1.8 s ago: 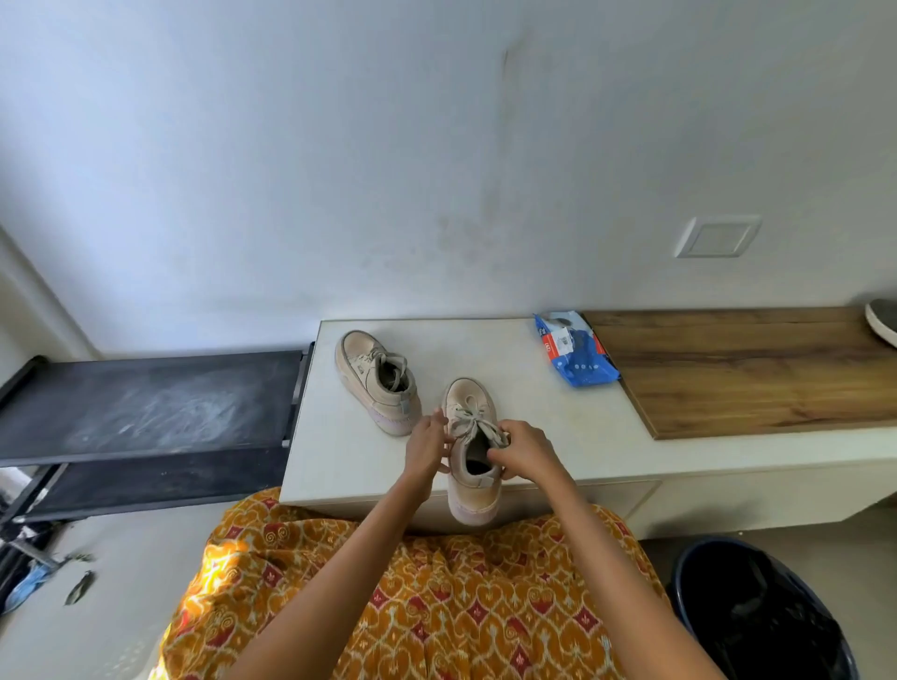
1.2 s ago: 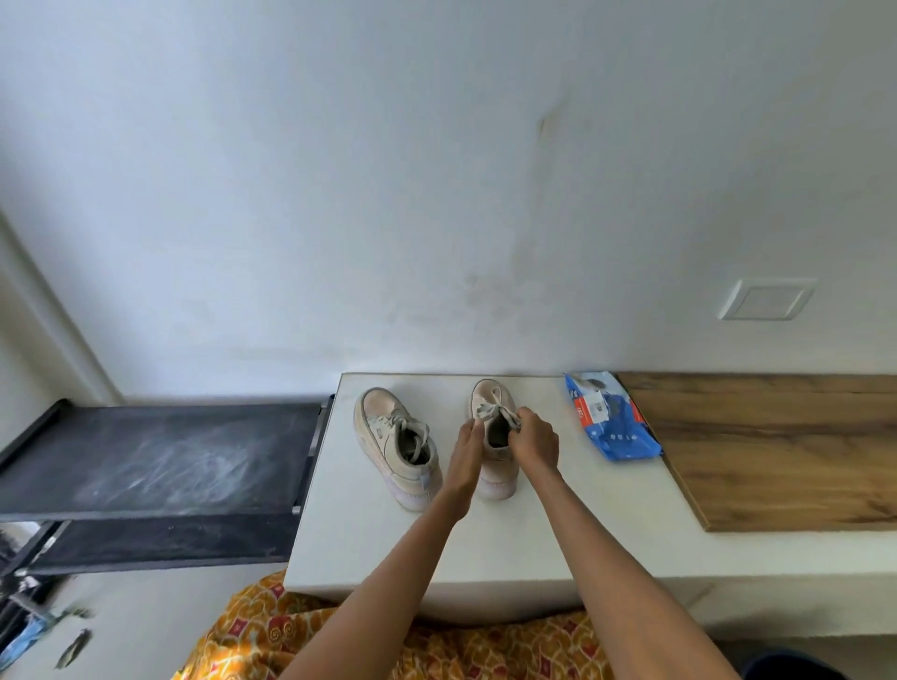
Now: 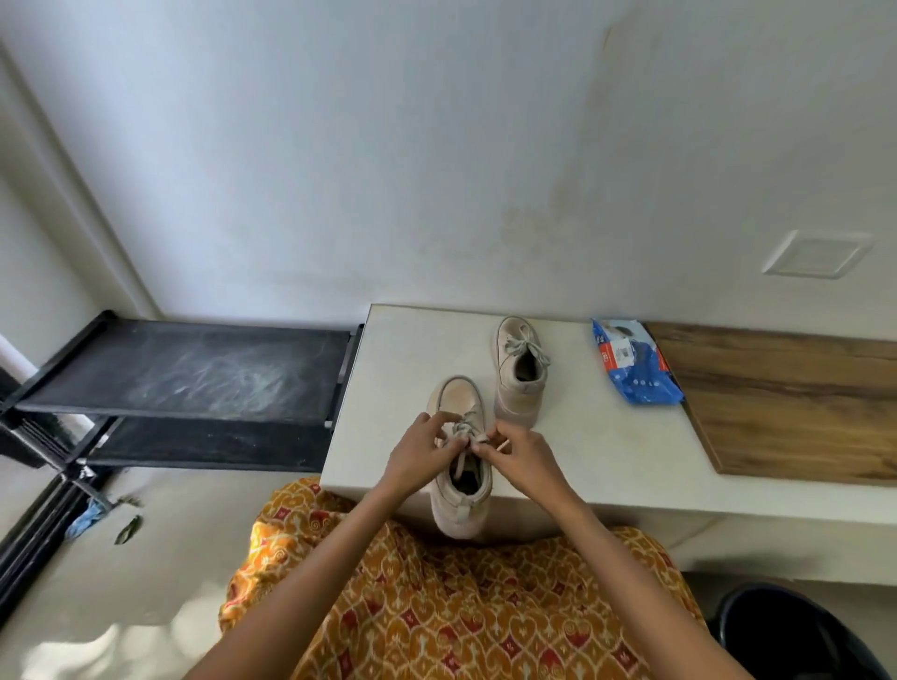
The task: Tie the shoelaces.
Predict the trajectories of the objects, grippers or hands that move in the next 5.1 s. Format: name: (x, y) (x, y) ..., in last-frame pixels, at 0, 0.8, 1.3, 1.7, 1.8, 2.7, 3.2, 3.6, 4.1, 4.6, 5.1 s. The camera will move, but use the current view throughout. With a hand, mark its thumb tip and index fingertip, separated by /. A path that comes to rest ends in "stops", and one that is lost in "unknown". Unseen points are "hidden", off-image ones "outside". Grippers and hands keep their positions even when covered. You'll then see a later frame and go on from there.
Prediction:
left hand: (464, 433)/(461, 417) (466, 421)/(464, 430) (461, 410)/(464, 422) (464, 413)/(464, 421) (465, 430)/(460, 430) (457, 423)/(460, 427) (414, 390)/(424, 404) (385, 402)/(386, 404) (446, 415)/(434, 414) (445, 438)/(451, 431) (438, 435)/(440, 440)
right hand: (473, 445)/(483, 447) (476, 400)/(485, 398) (456, 437)/(471, 429) (463, 441)/(469, 427) (468, 447)/(468, 427) (466, 430)/(472, 433) (506, 380)/(508, 393) (575, 356)/(574, 380) (479, 442)/(492, 449) (492, 426)/(495, 440) (502, 438)/(509, 452)

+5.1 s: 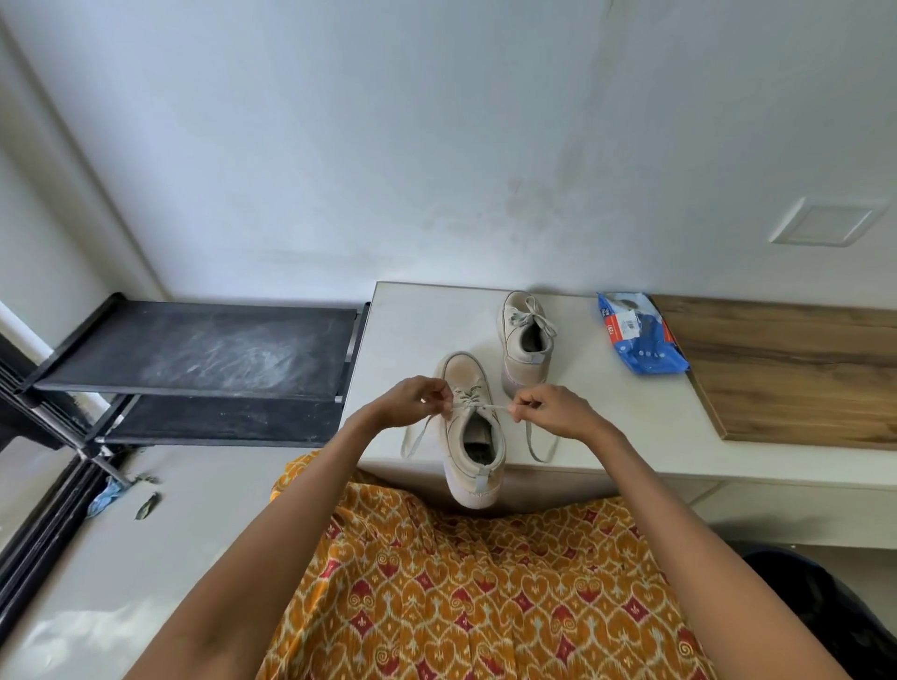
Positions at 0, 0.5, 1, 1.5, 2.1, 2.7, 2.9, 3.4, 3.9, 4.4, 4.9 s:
left hand: (447, 406)/(450, 410) (454, 408)/(455, 406) (478, 418)/(477, 407) (444, 399)/(443, 400) (478, 362)/(471, 380) (473, 371)/(457, 379) (446, 391)/(451, 389) (447, 383)/(460, 369) (465, 368)/(464, 390) (391, 325)/(404, 330) (446, 363)/(442, 393)
right hand: (510, 407)/(517, 420) (514, 418)/(521, 424) (501, 411)/(505, 434) (475, 365)/(465, 377) (452, 383)/(461, 369) (459, 383)/(456, 385) (455, 383)/(451, 378) (476, 378)/(460, 380) (470, 382)/(471, 375) (474, 387)/(468, 377) (562, 361)/(542, 363)

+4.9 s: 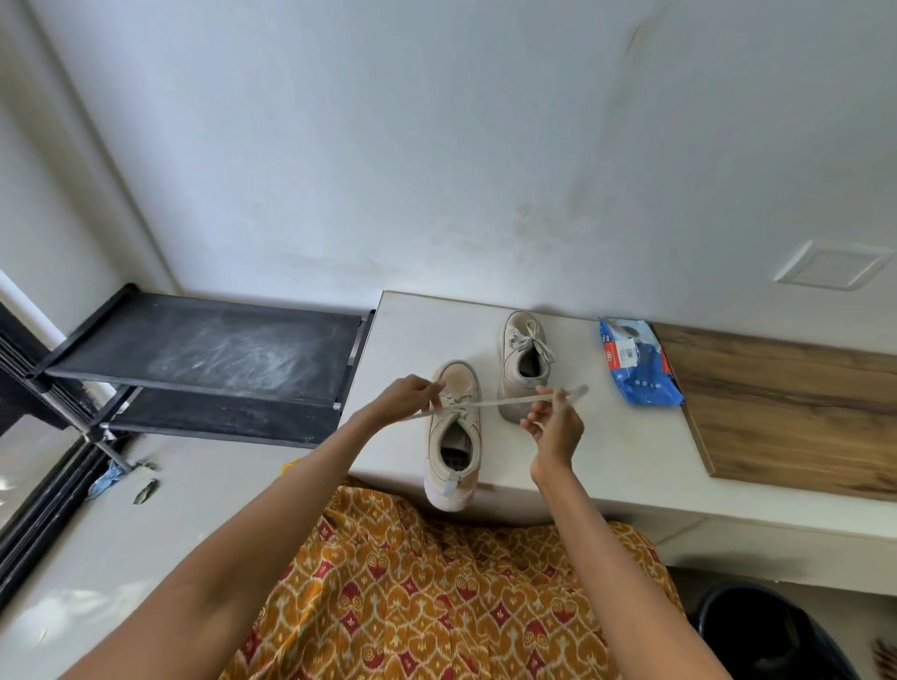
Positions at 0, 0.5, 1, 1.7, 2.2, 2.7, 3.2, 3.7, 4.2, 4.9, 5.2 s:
left hand: (443, 382)/(437, 411) (463, 414)/(469, 394) (462, 410)/(452, 415) (460, 416)/(455, 411) (461, 408)/(456, 411) (461, 406)/(455, 412) (461, 406)/(456, 415) (459, 410)/(451, 413) (458, 406)/(460, 405) (454, 392)/(464, 387) (465, 394)/(463, 391)
right hand: (556, 391)/(536, 392) (501, 397)/(507, 422) (470, 409)/(476, 417) (549, 352)/(535, 358) (473, 421)/(479, 422) (543, 340)/(541, 364) (468, 424)/(460, 418) (464, 418)/(465, 414) (472, 395)/(464, 401) (487, 379)/(481, 384) (492, 382)/(489, 390)

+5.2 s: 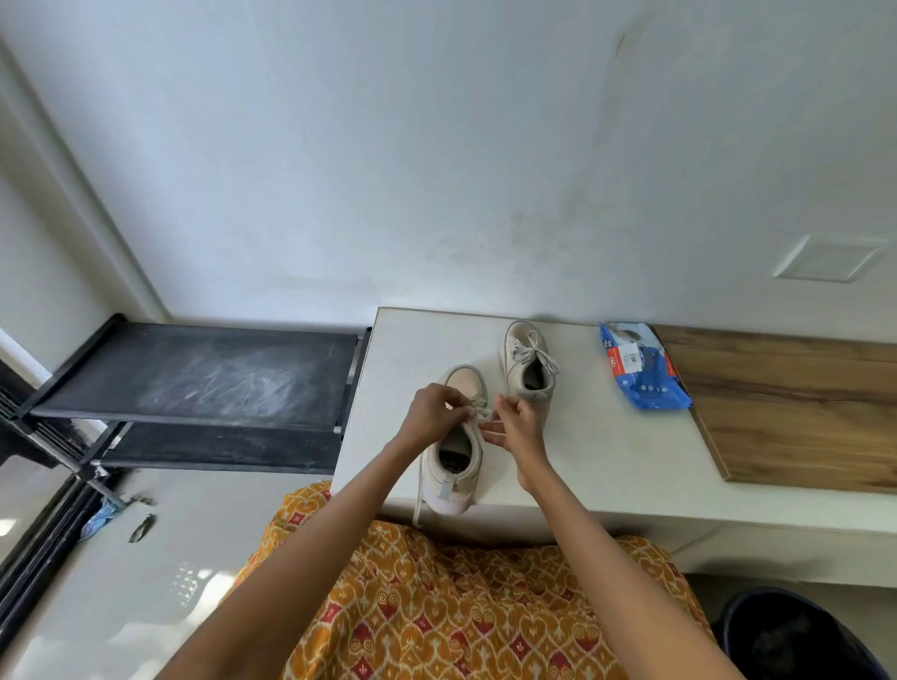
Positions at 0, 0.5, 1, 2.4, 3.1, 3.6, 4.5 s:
left hand: (469, 411)/(467, 408) (463, 409)/(468, 403) (464, 411)/(470, 405) (467, 407)/(465, 407) (464, 411)/(449, 414) (365, 319)/(381, 340) (455, 412)/(457, 409)
right hand: (497, 397)/(494, 405) (491, 422)/(489, 410) (490, 398)/(484, 403) (477, 433)/(478, 438) (463, 423)/(459, 419) stops

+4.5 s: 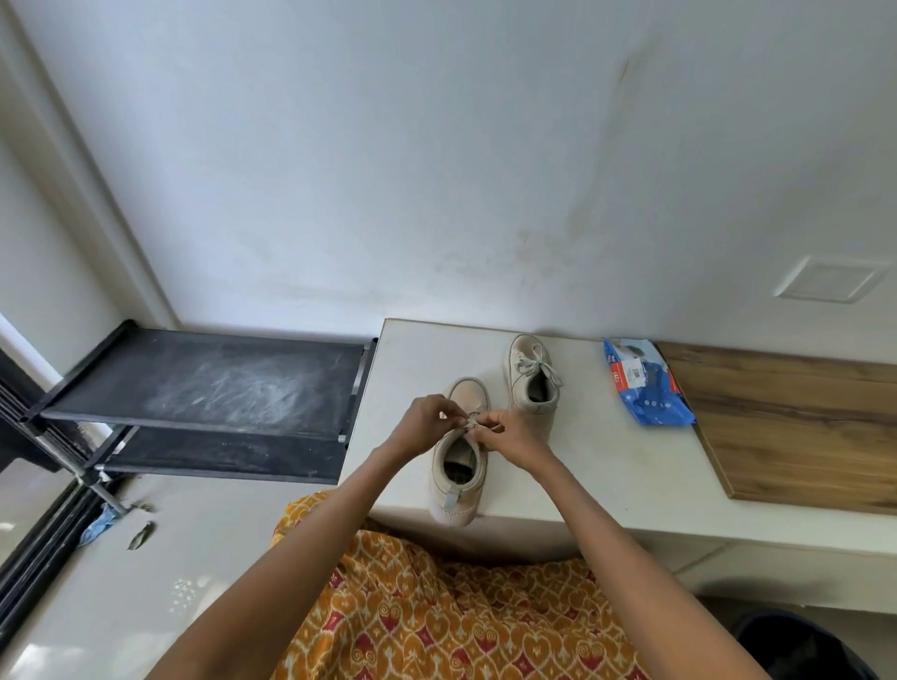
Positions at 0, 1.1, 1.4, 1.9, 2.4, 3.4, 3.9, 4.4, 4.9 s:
left hand: (461, 422)/(462, 419) (457, 416)/(458, 424) (463, 420)/(453, 403) (447, 424)/(452, 393) (462, 420)/(456, 424) (462, 420)/(452, 430) (456, 423)/(448, 432) (457, 421)/(447, 430) (468, 414)/(462, 417)
right hand: (471, 431)/(468, 426) (470, 422)/(478, 421) (469, 427)/(477, 425) (471, 428)/(467, 429) (493, 418)/(491, 435) (469, 425)/(485, 446) (478, 426)/(491, 443) (463, 417)/(476, 439) (469, 422)/(467, 433)

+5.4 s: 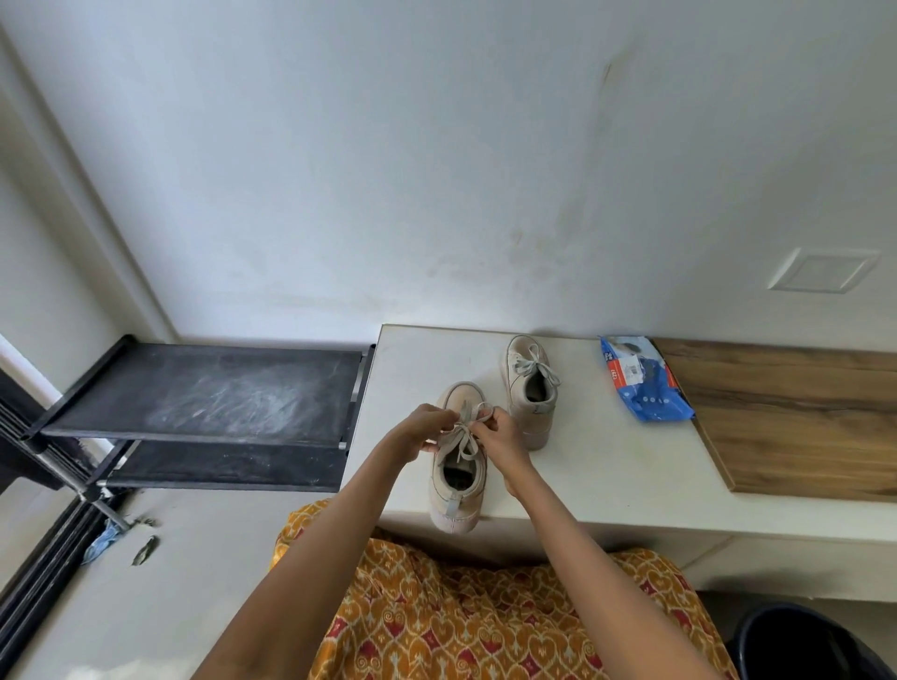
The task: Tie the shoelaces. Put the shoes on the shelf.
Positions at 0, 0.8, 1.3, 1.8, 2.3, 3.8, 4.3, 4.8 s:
beige lace-up sneaker: (530, 388) (530, 388) (530, 388) (530, 388) (530, 388) (490, 384) (290, 379) (258, 371)
beige lace-up sneaker: (458, 457) (459, 458) (459, 458) (460, 460) (461, 427) (434, 389) (223, 373) (206, 377)
left hand: (458, 416)/(459, 426) (453, 419)/(451, 427) (460, 427)/(452, 433) (454, 430)/(447, 434) (426, 391)/(430, 400) (419, 425)/(422, 420) (214, 417)/(215, 411) (198, 417)/(197, 411)
right hand: (470, 424)/(470, 424) (468, 425)/(473, 423) (460, 427)/(478, 448) (474, 440)/(483, 446) (475, 427)/(480, 416) (483, 428)/(492, 412) (301, 411)/(307, 395) (252, 405)/(261, 392)

